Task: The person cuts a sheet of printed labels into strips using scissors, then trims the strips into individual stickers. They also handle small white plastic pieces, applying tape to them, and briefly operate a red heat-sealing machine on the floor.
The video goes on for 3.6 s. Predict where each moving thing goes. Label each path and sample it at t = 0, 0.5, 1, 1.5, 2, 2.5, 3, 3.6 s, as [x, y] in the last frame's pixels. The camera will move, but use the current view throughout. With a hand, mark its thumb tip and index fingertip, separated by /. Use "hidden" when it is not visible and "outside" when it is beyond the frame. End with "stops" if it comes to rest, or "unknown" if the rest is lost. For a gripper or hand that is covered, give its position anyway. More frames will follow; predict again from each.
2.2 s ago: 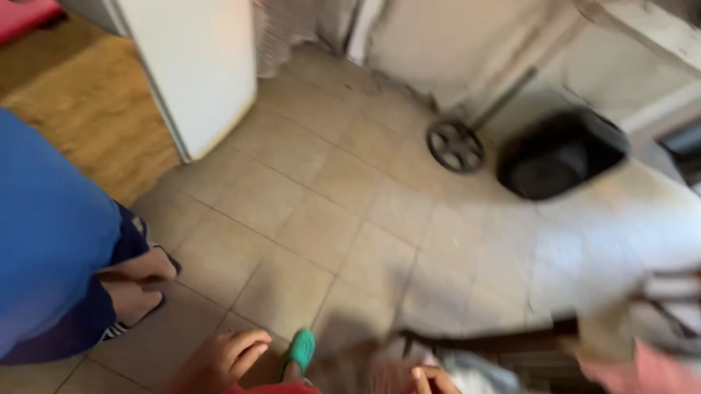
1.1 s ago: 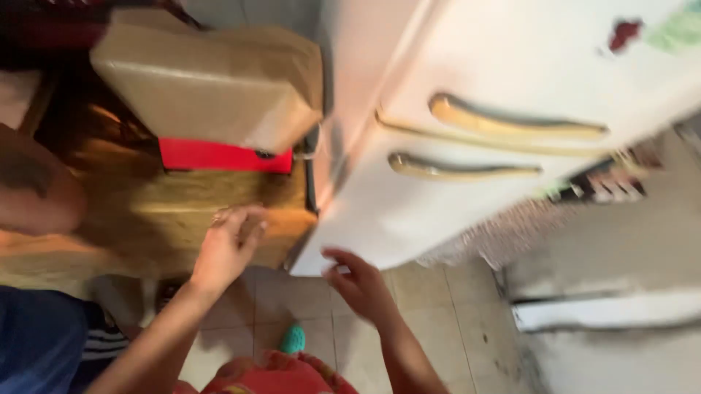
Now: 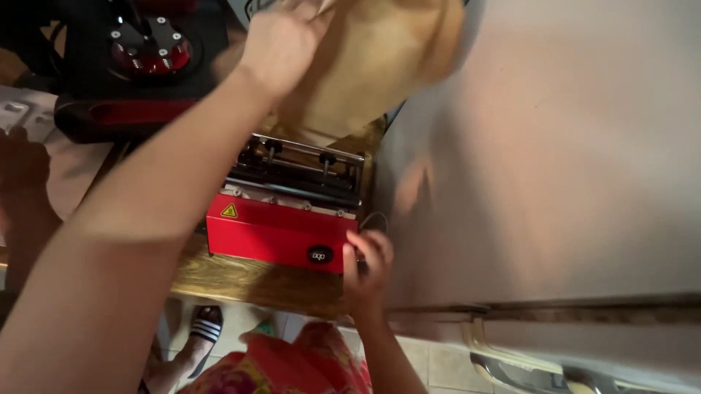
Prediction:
tan cover sheet: [367, 60] [340, 113] [302, 108] stops
black lever handle of red heat press: [296, 188] [296, 188] [296, 188] [282, 180] [302, 76] [311, 48] [311, 40] [308, 41]
pink bottle with black rim: hidden hidden hidden hidden hidden [272, 190] [261, 191] [200, 189]
left hand: [305, 31]/[324, 13] [300, 95]/[320, 94] [203, 201]/[208, 189] [249, 242]/[263, 214] [242, 222]/[253, 213] [219, 173]/[220, 180] [212, 177]/[218, 180] [144, 181]/[150, 186]
right hand: [349, 248]/[348, 234] [329, 277]/[323, 260] [323, 274]/[316, 258] [292, 191]/[299, 169] [313, 90]/[322, 72] [324, 58]/[330, 44] [328, 51]/[332, 38] [329, 47]/[335, 35]

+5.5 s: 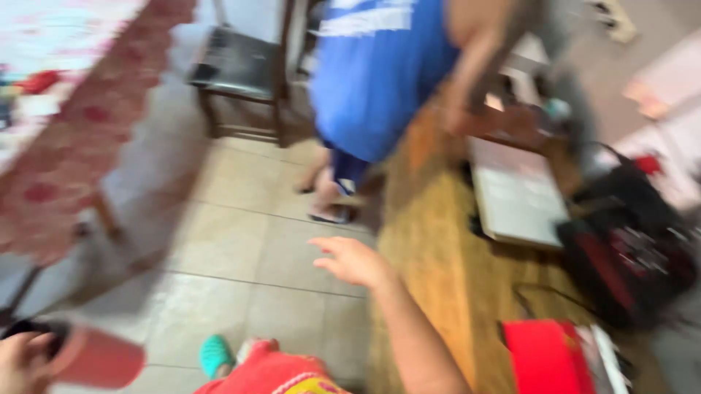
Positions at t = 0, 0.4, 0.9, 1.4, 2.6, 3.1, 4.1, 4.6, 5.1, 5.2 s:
pink bottle with black rim: [85, 355] [44, 294] [52, 200] [25, 128] outside outside outside stops
left hand: [48, 337]/[50, 334] outside [3, 151]/outside outside outside outside outside [196, 41]/[193, 42] [194, 33]/[193, 36] [185, 23]/[183, 25]
right hand: [319, 265]/[313, 244] [286, 262]/[284, 251] [291, 176]/[292, 172] [191, 33]/[189, 33] outside outside outside [198, 6]/[193, 11] outside outside

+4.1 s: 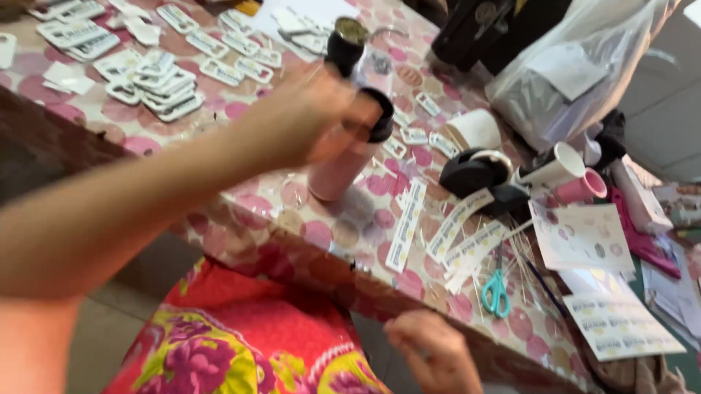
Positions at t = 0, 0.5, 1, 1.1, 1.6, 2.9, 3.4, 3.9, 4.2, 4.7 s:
pink bottle with black rim: [346, 155] [347, 157] [347, 157] [347, 157] [345, 157] [468, 69] [449, 86] stops
strip of printed Ricardo labels: [406, 225] [406, 225] [406, 225] [406, 225] [406, 225] [406, 225] [407, 225] [414, 222] [440, 213] [426, 195]
left hand: [355, 144]/[355, 149] [222, 323]/[232, 315] [217, 321]/[212, 318] [227, 302]/[228, 296] [272, 198]/[280, 192] [265, 197]/[268, 184] [316, 204]/[328, 195] [413, 224]/[423, 221] [436, 204]/[451, 193] [421, 193]/[434, 179]
right hand: [395, 339]/[389, 332] [330, 339]/[319, 326] [349, 336]/[349, 339] [362, 312]/[359, 308] [374, 117]/[370, 101] [502, 49]/[502, 45] [394, 253]/[399, 232] [416, 258]/[420, 244] [496, 305]/[502, 307] [504, 303]/[509, 310]

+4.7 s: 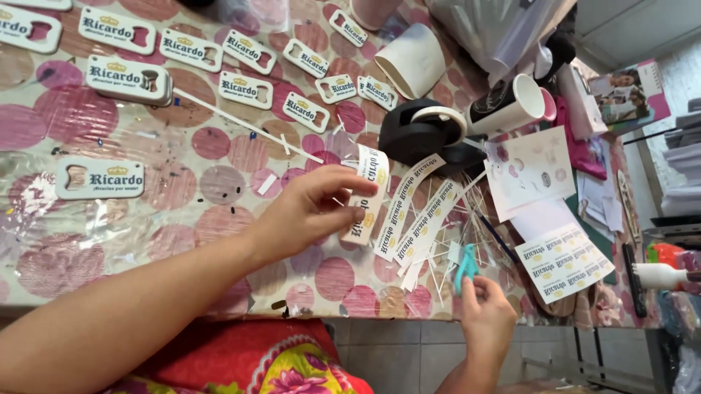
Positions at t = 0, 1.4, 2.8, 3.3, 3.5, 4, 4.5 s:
strip of printed Ricardo labels: [368, 195] [400, 280] [382, 202] [384, 205] [386, 205] [387, 202] [392, 217]
turquoise-handled scissors: [468, 258] [483, 238] [375, 297] [378, 295] stops
left hand: [361, 213]/[376, 191] [368, 286]/[392, 222] [374, 230]/[386, 191] [373, 235]/[389, 195] [374, 235]/[390, 196] [374, 237]/[390, 196] [378, 257]/[397, 214]
right hand: [467, 280]/[471, 282] [415, 230]/[451, 218] [365, 331]/[349, 327] [366, 328]/[353, 327] [367, 328]/[353, 326] [358, 324]/[354, 335] [360, 317]/[357, 330]

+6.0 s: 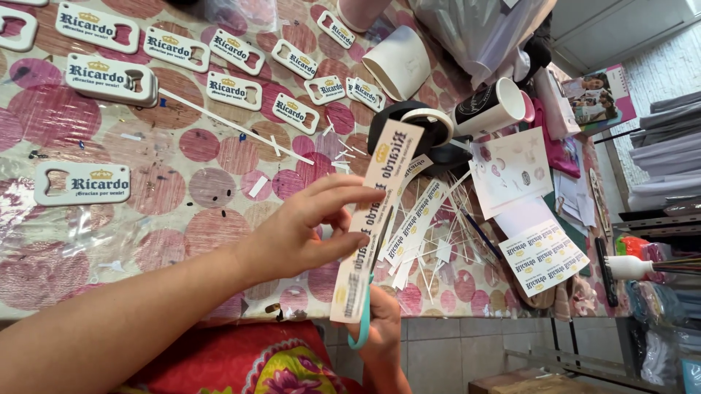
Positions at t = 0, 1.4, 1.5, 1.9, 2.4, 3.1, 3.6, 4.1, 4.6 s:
strip of printed Ricardo labels: [372, 219] [360, 252] [359, 257] [359, 257] [339, 235] [337, 227] [339, 230] [336, 248] [350, 209]
turquoise-handled scissors: [366, 293] [363, 299] [365, 294] [367, 287] [375, 235] [368, 277] [369, 272] [413, 244] [388, 268]
left hand: [362, 237]/[382, 197] [362, 229]/[379, 191] [361, 234]/[378, 195] [363, 240]/[380, 201] [353, 215]/[367, 192] [348, 221]/[355, 212] [345, 224]/[356, 214] [348, 239]/[361, 226] [335, 213]/[312, 224]
right hand: [343, 311]/[346, 315] [345, 294]/[347, 307] [344, 293]/[346, 301] [348, 283]/[350, 297] [353, 257]/[350, 263] [357, 306]/[357, 319] [356, 303]/[356, 318] [369, 268]/[378, 250] [378, 298]/[363, 298]

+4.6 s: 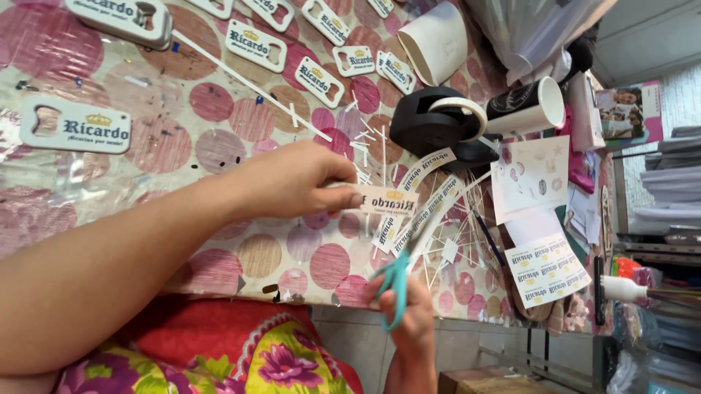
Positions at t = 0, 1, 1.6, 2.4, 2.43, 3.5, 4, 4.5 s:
strip of printed Ricardo labels: [375, 200] [368, 213] [358, 208] [357, 217] [357, 217] [359, 233] [376, 204] [379, 212]
turquoise-handled scissors: [401, 265] [367, 263] [369, 270] [367, 268] [367, 268] [434, 231] [375, 272] [362, 263]
left hand: [358, 203]/[332, 210] [366, 216]/[342, 226] [359, 212]/[333, 225] [361, 221]/[344, 232] [361, 222]/[342, 232] [356, 233]/[343, 242] [366, 205]/[344, 218] [368, 215]/[347, 229]
right hand: [388, 295]/[370, 292] [353, 292]/[345, 301] [356, 300]/[345, 305] [354, 297]/[345, 306] [354, 297]/[345, 306] [379, 241]/[394, 225] [366, 307]/[347, 297] [350, 293]/[339, 298]

